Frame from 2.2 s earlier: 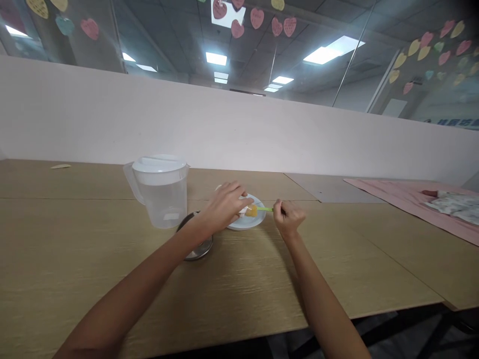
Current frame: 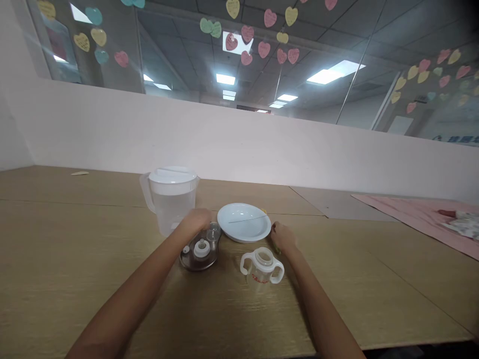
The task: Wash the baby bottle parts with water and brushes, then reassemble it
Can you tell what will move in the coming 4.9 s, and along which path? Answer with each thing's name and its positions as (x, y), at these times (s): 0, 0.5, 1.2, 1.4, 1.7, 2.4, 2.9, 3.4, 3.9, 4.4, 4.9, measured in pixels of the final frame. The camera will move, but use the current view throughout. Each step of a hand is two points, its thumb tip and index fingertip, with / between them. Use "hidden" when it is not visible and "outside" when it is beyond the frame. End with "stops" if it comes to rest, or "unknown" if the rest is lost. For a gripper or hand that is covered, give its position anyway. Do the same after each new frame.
thin wire straw brush: (248, 219) (248, 219) (243, 211) (241, 207) (241, 206) (259, 182) (239, 180) (249, 184) (256, 182) (264, 180) (333, 172)
bottle straw with disc and white weight: (190, 242) (188, 241) (202, 210) (220, 200) (230, 196) (235, 191) (236, 189) (242, 192) (238, 189) (247, 189) (236, 181)
left hand: (207, 231)/(207, 230) (211, 240)/(207, 236) (208, 207)/(210, 211) (230, 203)/(230, 198) (236, 198)/(238, 195) (238, 192)/(241, 197) (246, 191)/(249, 195) (246, 195)/(246, 199) (242, 190)/(243, 192) (243, 193)/(249, 193) (237, 183)/(243, 182)
right hand: (274, 229)/(273, 230) (267, 218)/(265, 214) (254, 201)/(251, 193) (238, 201)/(235, 198) (243, 197)/(242, 204) (263, 183)/(254, 188) (239, 186)/(232, 194) (250, 179)/(242, 179) (241, 185)/(231, 177) (279, 167)/(268, 181) (380, 188)/(360, 187)

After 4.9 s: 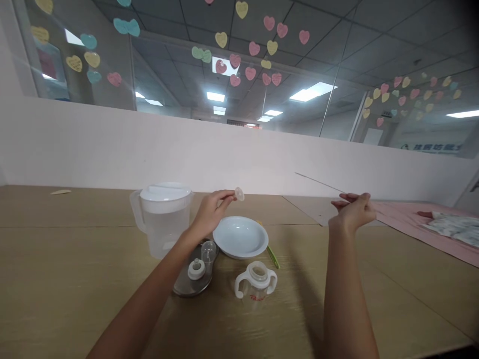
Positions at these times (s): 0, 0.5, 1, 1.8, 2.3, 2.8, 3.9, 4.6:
clear baby bottle with white handles: (256, 282) (256, 282) (256, 282) (256, 282) (256, 282) (258, 281) (244, 268) (244, 268)
thin wire straw brush: (323, 183) (259, 225) (257, 225) (242, 239) (242, 239) (242, 239) hidden hidden
bottle straw with disc and white weight: (234, 197) (238, 222) (234, 241) (239, 213) (248, 219) (266, 231) (247, 235) (245, 256)
left hand: (233, 198)/(239, 196) (238, 221)/(243, 221) (232, 241)/(237, 243) (241, 206)/(243, 205) (249, 214)/(250, 215) (266, 292)/(259, 274) (207, 254)/(200, 248) (196, 269)/(198, 259)
right hand: (367, 196)/(349, 196) (272, 202)/(270, 209) (267, 210)/(268, 214) (246, 197)/(242, 199) (246, 206)/(243, 193) (254, 219)/(249, 203) (242, 225)/(236, 209) (240, 250)/(234, 229)

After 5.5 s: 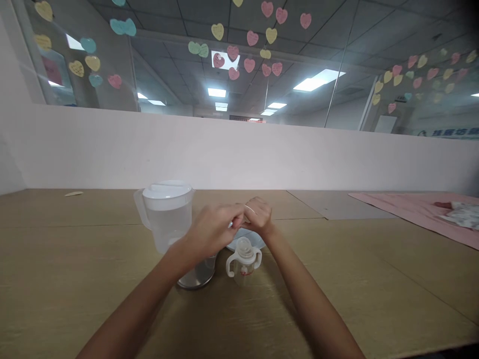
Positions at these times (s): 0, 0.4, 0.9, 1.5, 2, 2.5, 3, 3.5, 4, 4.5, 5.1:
white collar ring with clear nipple: (242, 214) (247, 218) (242, 206) (246, 216) (244, 234) (249, 243) (246, 245) stops
left hand: (232, 222)/(230, 228) (233, 227)/(235, 234) (232, 214)/(237, 220) (235, 241)/(233, 229) (241, 274)/(244, 267) (241, 274)/(248, 257) (243, 274)/(246, 262) (243, 274)/(247, 263) (242, 273)/(241, 262) (241, 273)/(247, 257) (242, 271)/(244, 258)
right hand: (232, 216)/(232, 208) (237, 225)/(237, 207) (235, 210)/(235, 204) (238, 210)/(255, 217) (238, 232)/(244, 225) (254, 241)/(248, 238) (253, 239)/(243, 242) (256, 237)/(238, 241) (258, 235)/(236, 243) (249, 241)/(238, 233) (244, 253)/(234, 232)

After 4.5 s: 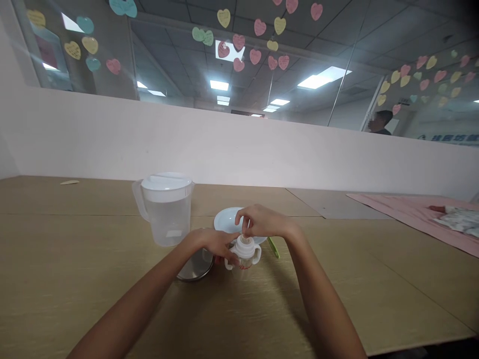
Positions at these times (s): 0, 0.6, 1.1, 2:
left hand: (239, 267)/(244, 252) (240, 266)/(242, 253) (239, 266)/(238, 257) (211, 241)/(211, 234)
right hand: (248, 236)/(238, 228) (243, 248)/(233, 227) (236, 246)/(231, 228) (231, 245)/(235, 223)

